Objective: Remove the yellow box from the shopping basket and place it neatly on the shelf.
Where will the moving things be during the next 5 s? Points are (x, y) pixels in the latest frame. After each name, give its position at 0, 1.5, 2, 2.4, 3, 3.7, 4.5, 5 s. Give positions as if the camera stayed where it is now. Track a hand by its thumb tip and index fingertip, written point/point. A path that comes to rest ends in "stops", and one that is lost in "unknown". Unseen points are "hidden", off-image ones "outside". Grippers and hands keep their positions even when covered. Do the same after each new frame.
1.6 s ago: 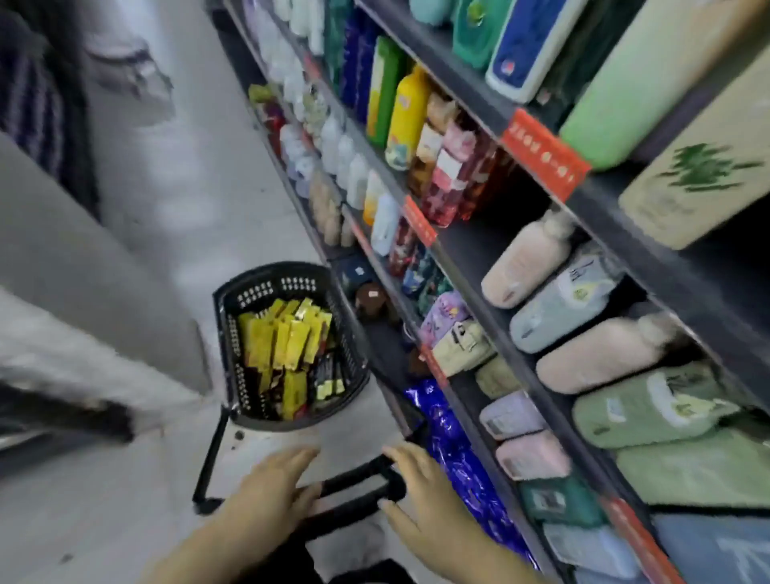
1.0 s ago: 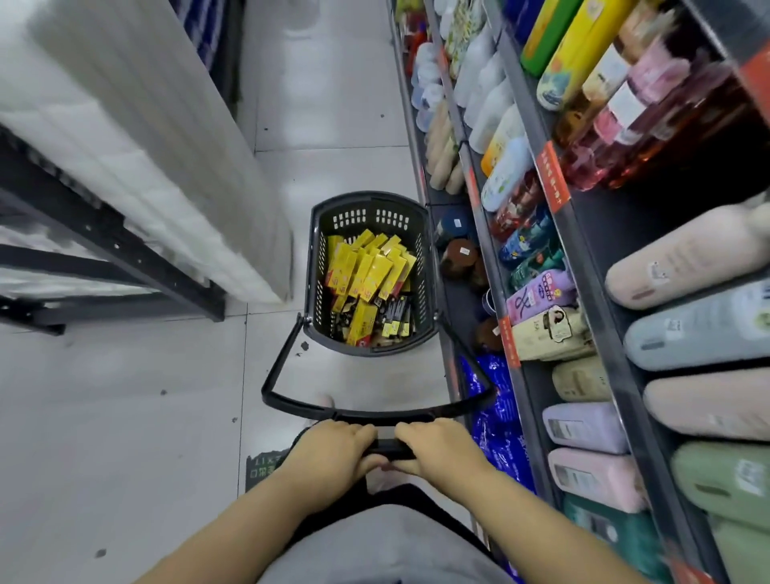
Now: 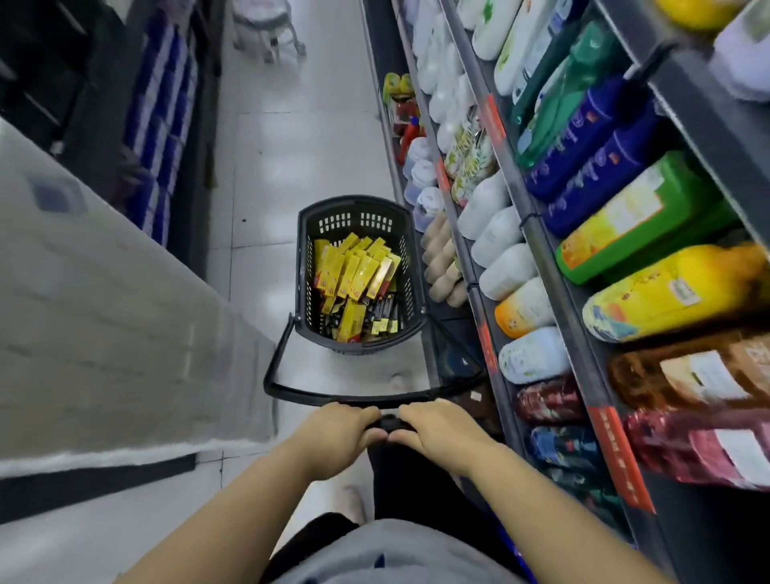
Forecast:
black wheeled shopping basket: (359, 275) outside outside outside outside outside outside outside
left hand: (387, 427)/(368, 429) (343, 12)/(342, 21) outside outside outside outside outside outside
right hand: (386, 434)/(406, 430) (348, 10)/(356, 20) outside outside outside outside outside outside

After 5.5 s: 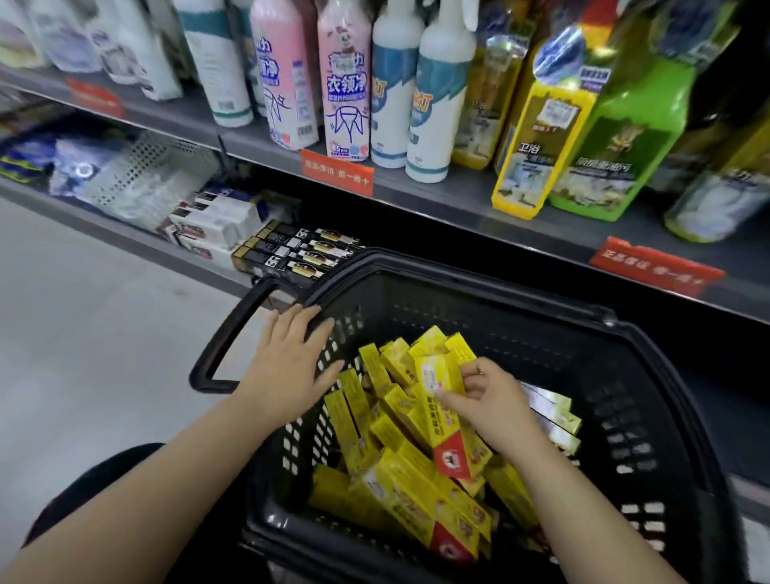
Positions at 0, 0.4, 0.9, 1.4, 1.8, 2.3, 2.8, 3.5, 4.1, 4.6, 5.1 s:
long yellow box with red corner: (444, 415) (413, 425) (418, 411) (407, 403) (422, 420) (392, 400) (381, 388) (405, 430) (250, 315) (266, 330) (369, 357)
long yellow box with red corner: hidden hidden (439, 492) (431, 501) (463, 446) (420, 412) (409, 395) (436, 437) (279, 311) (296, 330) (399, 354)
long yellow box with red corner: (421, 512) (421, 512) (421, 512) (421, 512) (421, 512) (416, 544) (464, 514) (465, 456) (362, 343) (398, 328) (457, 300)
left hand: (342, 359)/(331, 315) (436, 421)/(433, 396) (419, 399)/(423, 390) (406, 388)/(415, 399) (433, 395)/(440, 403) (429, 395)/(406, 378) (415, 374)/(406, 375) (453, 446)/(445, 418) (285, 300)/(278, 299) (306, 316)/(301, 322) (405, 339)/(404, 346)
right hand: (431, 392)/(455, 375) (425, 372)/(436, 357) (441, 506)/(451, 469) (433, 531)/(437, 481) (459, 445)/(465, 447) (421, 563)/(415, 525) (449, 507)/(448, 459) (452, 439)/(459, 417) (364, 315)/(384, 306) (412, 305)/(434, 301) (472, 282)/(477, 284)

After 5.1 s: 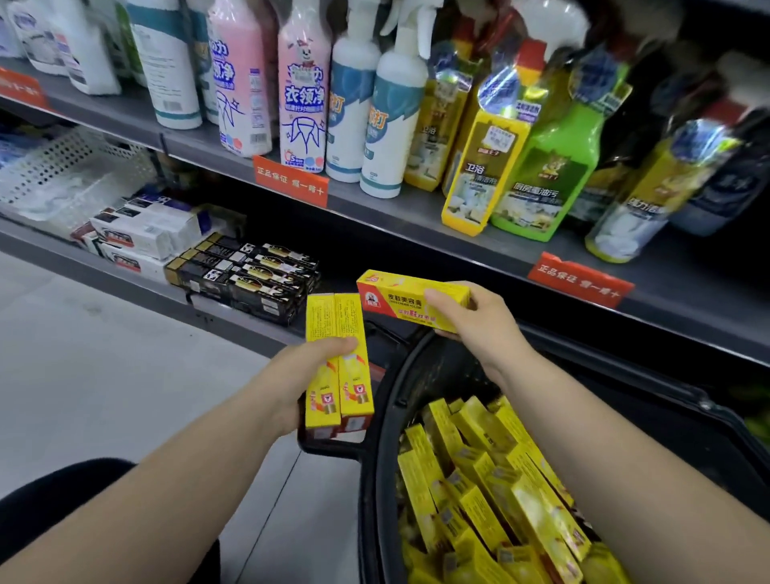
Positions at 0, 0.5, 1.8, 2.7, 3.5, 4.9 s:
long yellow box with red corner: (321, 365) (256, 332) (270, 331) (271, 331) (290, 327) (334, 302)
long yellow box with red corner: (353, 361) (272, 311) (278, 298) (334, 301) (330, 311) (330, 311)
long yellow box with red corner: (413, 301) (345, 306) (320, 325) stops
left hand: (359, 346)/(358, 353) (278, 304)/(271, 308) (280, 292)/(284, 299) (263, 287)/(262, 299) (289, 287)/(283, 308) (388, 308)/(390, 305)
right hand: (426, 289)/(430, 291) (348, 296)/(363, 300) (270, 314)/(272, 291) (338, 283)/(354, 291) (295, 313)/(277, 254) (373, 297)/(367, 294)

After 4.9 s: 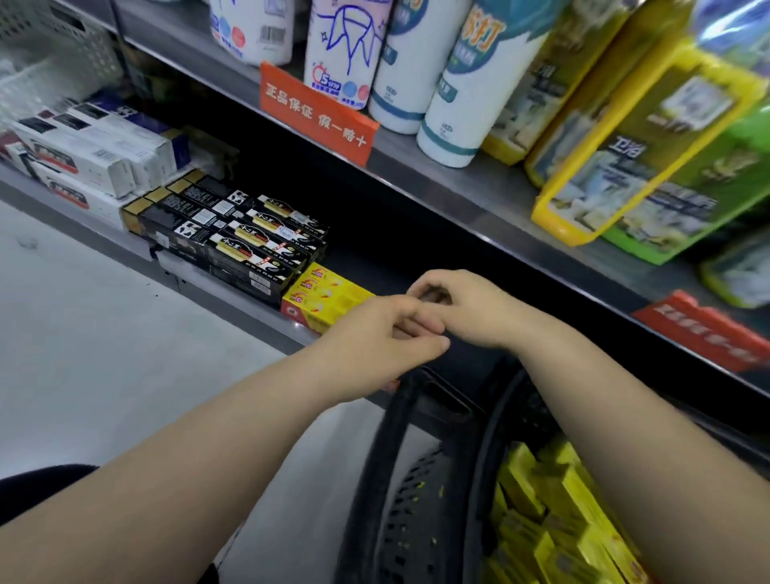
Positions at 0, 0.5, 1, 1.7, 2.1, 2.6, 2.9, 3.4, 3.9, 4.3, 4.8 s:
long yellow box with red corner: hidden (615, 497) (602, 498) (587, 525) (587, 510) (583, 512) (585, 530) (556, 498) (464, 404) (278, 293) (247, 289)
long yellow box with red corner: hidden hidden hidden outside (762, 572) outside outside hidden hidden (331, 346) (256, 279)
long yellow box with red corner: hidden hidden hidden hidden hidden hidden outside outside (684, 541) (449, 344) (383, 246)
left hand: (447, 342)/(445, 333) (590, 563)/(603, 539) outside/(624, 540) (594, 504)/(611, 535) (644, 517)/(613, 524) (669, 572)/(617, 509) outside/(619, 538) (634, 558)/(609, 546) (547, 435)/(536, 426) (327, 291)/(328, 294) (284, 288)/(271, 284)
right hand: (413, 308)/(404, 300) (580, 546)/(581, 487) (602, 500)/(617, 478) (638, 502)/(649, 487) (667, 527)/(676, 533) (661, 551)/(647, 574) outside/(607, 562) outside/(639, 552) (554, 367)/(552, 318) (442, 264)/(449, 285) (400, 239)/(414, 247)

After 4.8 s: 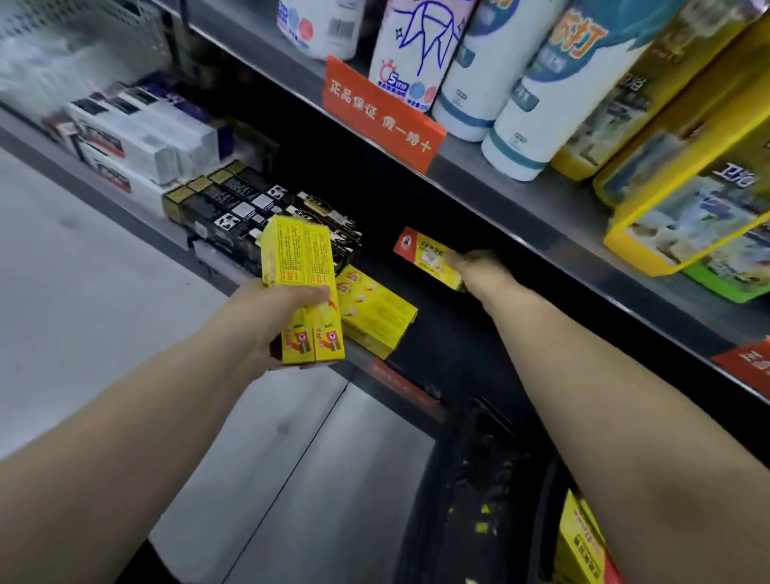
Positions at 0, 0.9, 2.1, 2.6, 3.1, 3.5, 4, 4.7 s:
long yellow box with red corner: (290, 291) (315, 295) (337, 303) (369, 287) (409, 258) (396, 260) stops
long yellow box with red corner: (321, 293) (347, 297) (390, 273) stops
long yellow box with red corner: (433, 258) (389, 287) stops
long yellow box with red corner: hidden hidden hidden hidden hidden hidden (693, 583) (661, 552)
left hand: (328, 294)/(313, 288) (355, 290)/(344, 299) (351, 285)/(343, 300) (365, 286)/(349, 283) (367, 298)/(364, 284) (378, 304)/(381, 294) (556, 417)/(565, 384) outside/(677, 548)
right hand: (445, 249)/(456, 258) (348, 316)/(328, 221) (418, 295)/(410, 283) (381, 300)/(373, 272) (432, 260)/(430, 247) (412, 280)/(409, 260) (540, 371)/(530, 364) (633, 570)/(662, 557)

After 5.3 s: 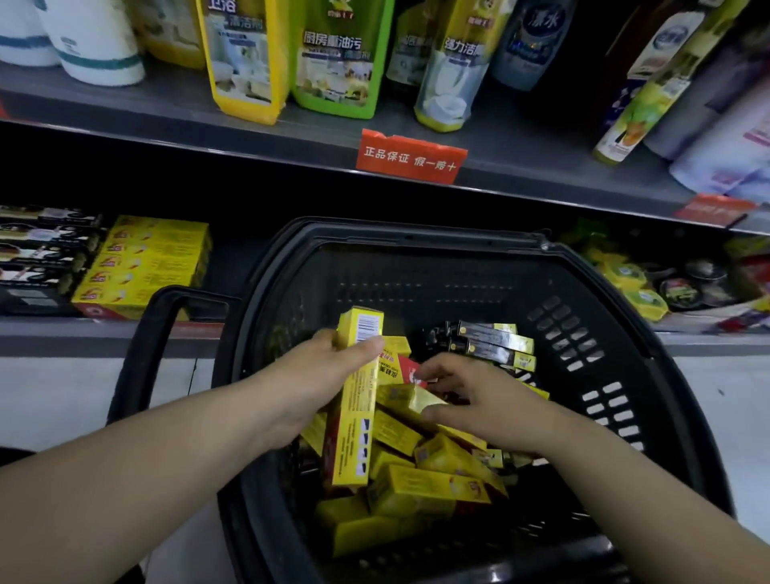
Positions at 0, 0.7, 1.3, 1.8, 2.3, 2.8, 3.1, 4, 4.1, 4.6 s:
long yellow box with red corner: (355, 397) (370, 346) (353, 351) (361, 340) (334, 332) (298, 314) (170, 280) outside outside (0, 256)
long yellow box with red corner: (427, 412) (413, 408) (422, 362) (394, 357) (370, 338) (348, 317) (261, 286) (55, 257) (68, 255) (80, 251)
long yellow box with red corner: hidden hidden hidden (421, 414) (400, 414) (421, 341) (297, 305) (161, 190) (158, 182) (154, 216)
left hand: (388, 337)/(371, 340) (377, 325)/(392, 318) (379, 352)/(373, 339) (400, 353)/(373, 329) (368, 323)/(355, 322) (344, 301)/(338, 301) (263, 259)/(275, 281) (46, 247)/(39, 263) (54, 244)/(51, 261) (59, 242)/(67, 258)
right hand: (415, 411)/(407, 370) (390, 369)/(387, 389) (412, 355)/(421, 358) (430, 339)/(417, 362) (399, 428)/(398, 385) (404, 311)/(397, 318) (273, 245)/(295, 227) (171, 151)/(192, 160) (173, 151)/(200, 156) (181, 222)/(190, 211)

